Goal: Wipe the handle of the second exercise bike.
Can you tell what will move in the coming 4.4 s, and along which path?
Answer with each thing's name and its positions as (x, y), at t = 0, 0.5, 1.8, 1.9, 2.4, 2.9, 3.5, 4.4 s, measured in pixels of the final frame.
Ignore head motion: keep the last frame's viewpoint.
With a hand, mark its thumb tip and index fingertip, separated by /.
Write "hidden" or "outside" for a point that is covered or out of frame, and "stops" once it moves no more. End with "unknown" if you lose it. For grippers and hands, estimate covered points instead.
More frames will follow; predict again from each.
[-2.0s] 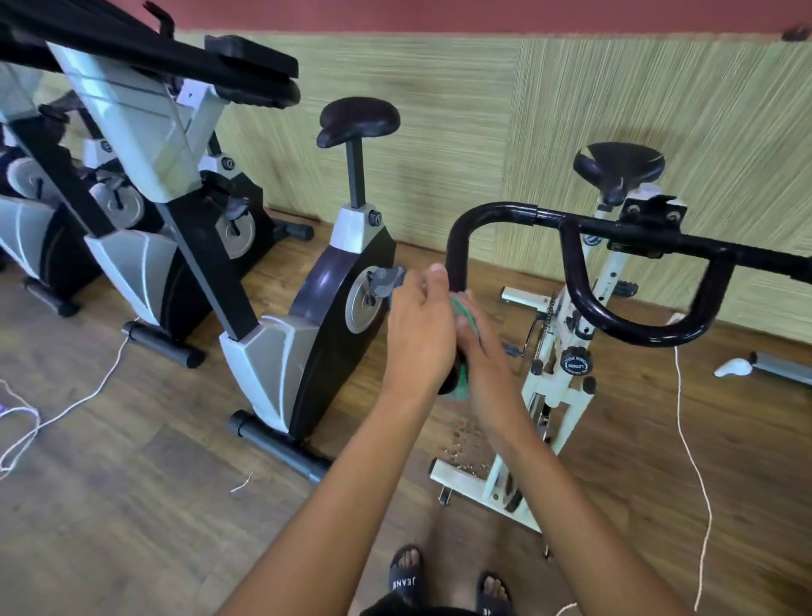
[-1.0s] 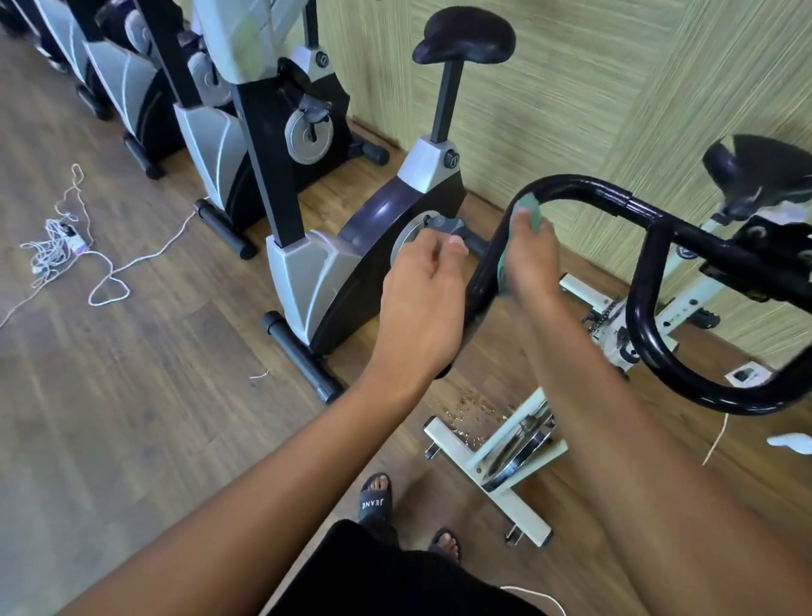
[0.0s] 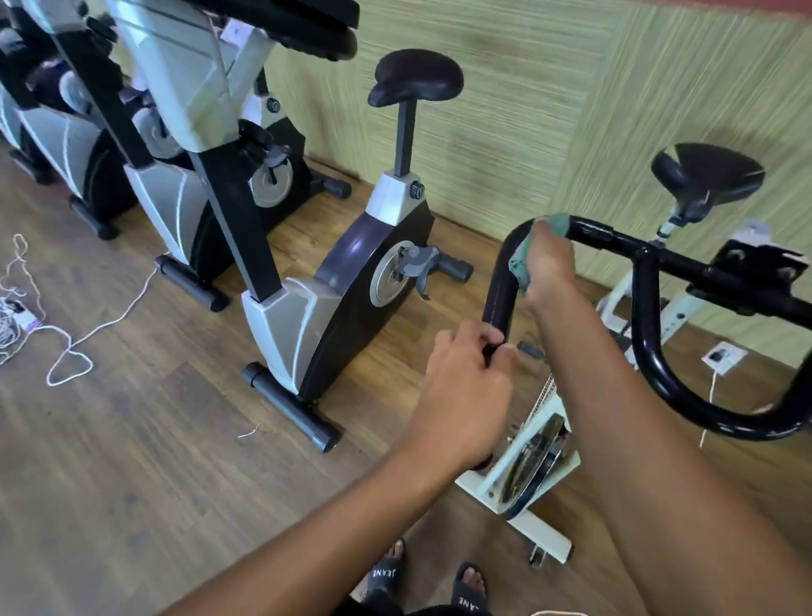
green striped cleaning cloth: (528, 251) (509, 398) (505, 392) (527, 358) (645, 192) (503, 219) (557, 202) (624, 252)
left hand: (510, 343)/(513, 342) (522, 241)/(509, 270) (522, 241)/(516, 274) (522, 243)/(507, 270) (523, 244)/(511, 259) (521, 243)/(505, 264) (522, 240)/(506, 264) (533, 243)/(522, 212)
right hand: (541, 221)/(523, 242) (492, 344)/(467, 363) (517, 344)/(467, 350) (556, 303)/(512, 319) (622, 203)/(642, 182) (499, 200)/(507, 227) (559, 191)/(579, 228) (617, 289)/(624, 239)

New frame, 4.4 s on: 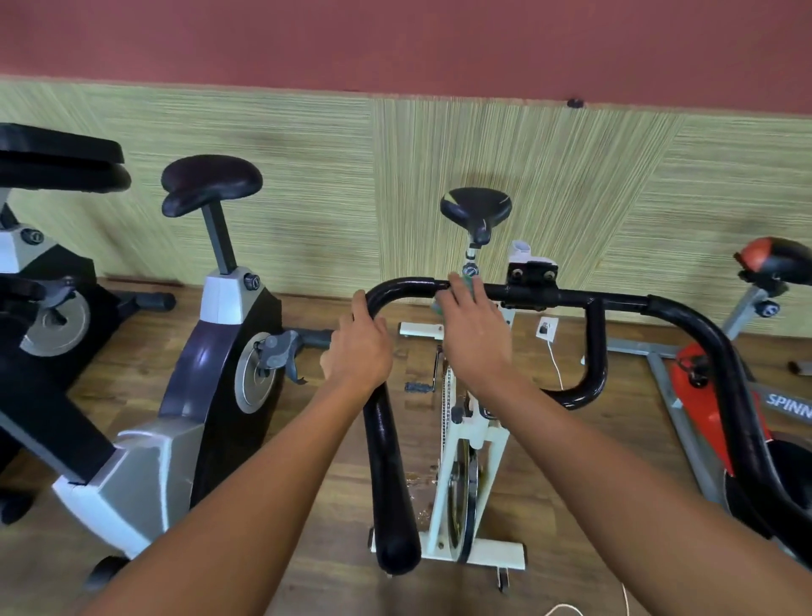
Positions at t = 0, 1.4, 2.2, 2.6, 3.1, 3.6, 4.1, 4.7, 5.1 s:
green striped cleaning cloth: (450, 295) (558, 403) (607, 337) (591, 370) (584, 401) (509, 424) (516, 393) (506, 357) (485, 282)
left hand: (379, 312)/(359, 288) (409, 314)/(399, 273) (408, 314)/(393, 271) (407, 313)/(393, 272) (409, 314)/(396, 274) (416, 311)/(395, 277) stops
right hand: (458, 325)/(446, 284) (590, 382)/(590, 373) (607, 308)/(586, 315) (602, 347)/(581, 329) (575, 384)/(567, 362) (536, 410)/(502, 391) (500, 391)/(514, 338) (489, 327)/(487, 328) (505, 320)/(481, 281)

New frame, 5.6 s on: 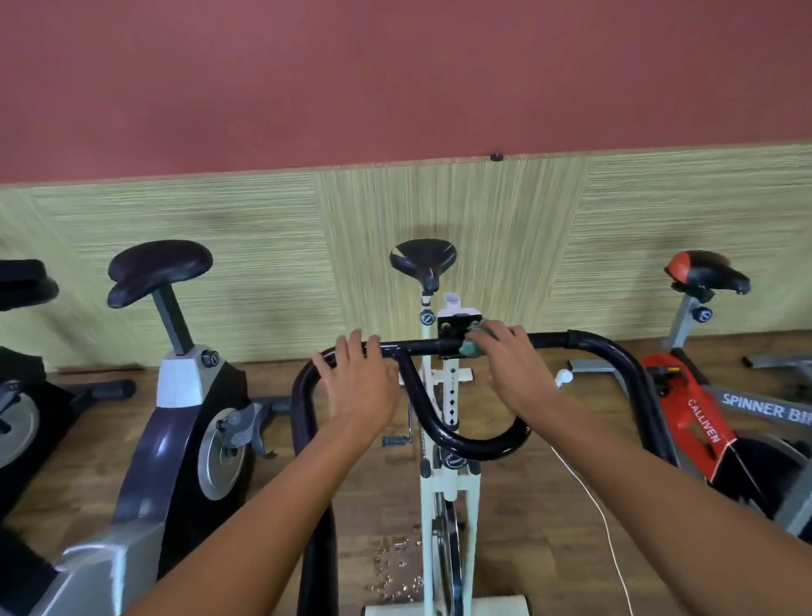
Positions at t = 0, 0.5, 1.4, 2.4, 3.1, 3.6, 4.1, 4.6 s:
green striped cleaning cloth: (475, 340) (519, 334) (682, 487) (723, 548) (713, 533) (704, 479) (673, 396) (624, 339)
left hand: (390, 356)/(374, 332) (526, 326)/(544, 338) (683, 450)/(704, 459) (709, 510)/(746, 511) (696, 502)/(735, 509) (691, 458)/(708, 462) (672, 376)/(663, 387) (618, 345)/(609, 324)
right hand: (499, 366)/(469, 330) (517, 349)/(521, 322) (774, 469)/(760, 463) outside (808, 579)/(791, 529) (763, 554)/(741, 525) (665, 476)/(673, 441) (627, 413)/(663, 373)

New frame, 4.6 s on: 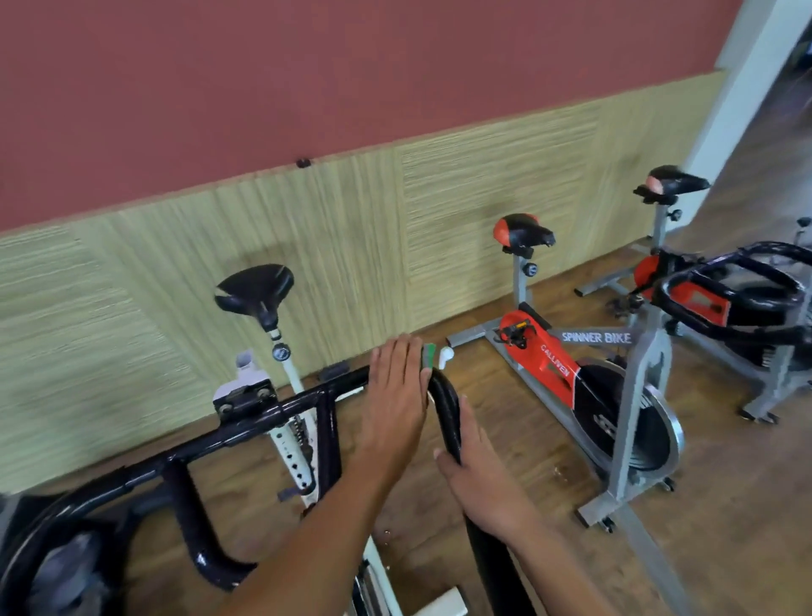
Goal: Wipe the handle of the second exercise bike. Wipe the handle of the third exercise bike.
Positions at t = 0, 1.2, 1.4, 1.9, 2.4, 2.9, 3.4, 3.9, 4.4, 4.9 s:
green striped cleaning cloth: (425, 357) (390, 369) (386, 368) (406, 354) (740, 436) outside (791, 290) (718, 226) (736, 191) (774, 223)
left hand: (418, 367)/(411, 342) (377, 367)/(371, 342) (369, 361)/(344, 335) (405, 358)/(380, 316) (721, 429)/(750, 401) outside (786, 281)/(791, 280) (713, 219)/(727, 210) (732, 202)/(744, 193) (770, 228)/(777, 236)
right hand: (434, 445)/(462, 385) (435, 443)/(461, 384) (438, 448)/(460, 388) (476, 449)/(494, 414) (742, 430)/(728, 407) outside (790, 287)/(792, 278) (718, 221)/(716, 219) (722, 193)/(769, 167) (747, 230)/(806, 217)

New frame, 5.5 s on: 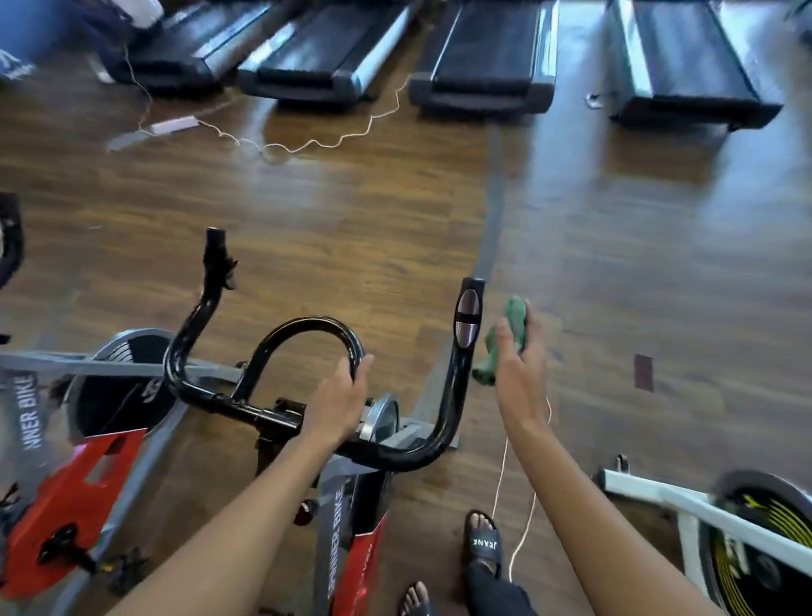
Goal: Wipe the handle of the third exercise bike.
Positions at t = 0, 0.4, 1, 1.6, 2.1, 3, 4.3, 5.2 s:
green striped cleaning cloth: (505, 337) (471, 350) (461, 403) (333, 440) (317, 429) (447, 362) (468, 302) (352, 421)
left hand: (369, 354)/(356, 366) (367, 360)/(354, 373) (310, 366)/(315, 397) (267, 393)/(288, 389) (265, 393)/(289, 394) (349, 375)/(338, 415) (351, 377)/(338, 425) (261, 395)/(267, 379)
right hand: (499, 312)/(515, 291) (465, 345)/(480, 324) (453, 394)/(469, 374) (347, 463)/(315, 435) (343, 462)/(301, 442) (440, 390)/(440, 360) (451, 340)/(449, 300) (343, 464)/(318, 420)

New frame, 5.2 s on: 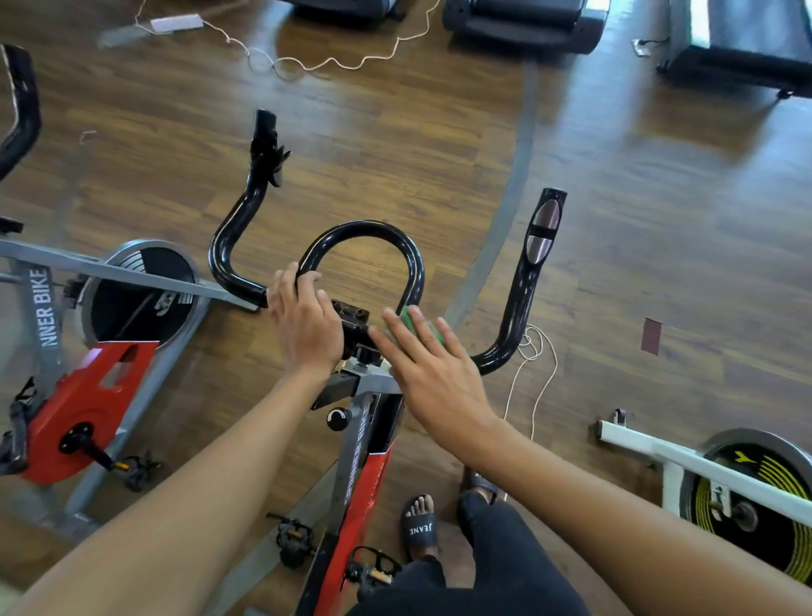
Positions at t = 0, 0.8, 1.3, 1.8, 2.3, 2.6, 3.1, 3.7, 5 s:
green striped cleaning cloth: (414, 325) (414, 245) (349, 219) (308, 229) (347, 229) (369, 258) (411, 313) (417, 279) (367, 236)
left hand: (316, 293)/(319, 279) (222, 245)/(201, 244) (214, 254)/(199, 244) (210, 256)/(211, 245) (205, 235)/(225, 249) stops
right hand: (401, 366)/(379, 320) (396, 269)/(405, 236) (346, 209)/(356, 207) (276, 272)/(275, 259) (276, 249)/(292, 261) (306, 225)/(325, 248) (413, 285)/(388, 291) (401, 260)/(380, 272) (337, 224)/(353, 245)

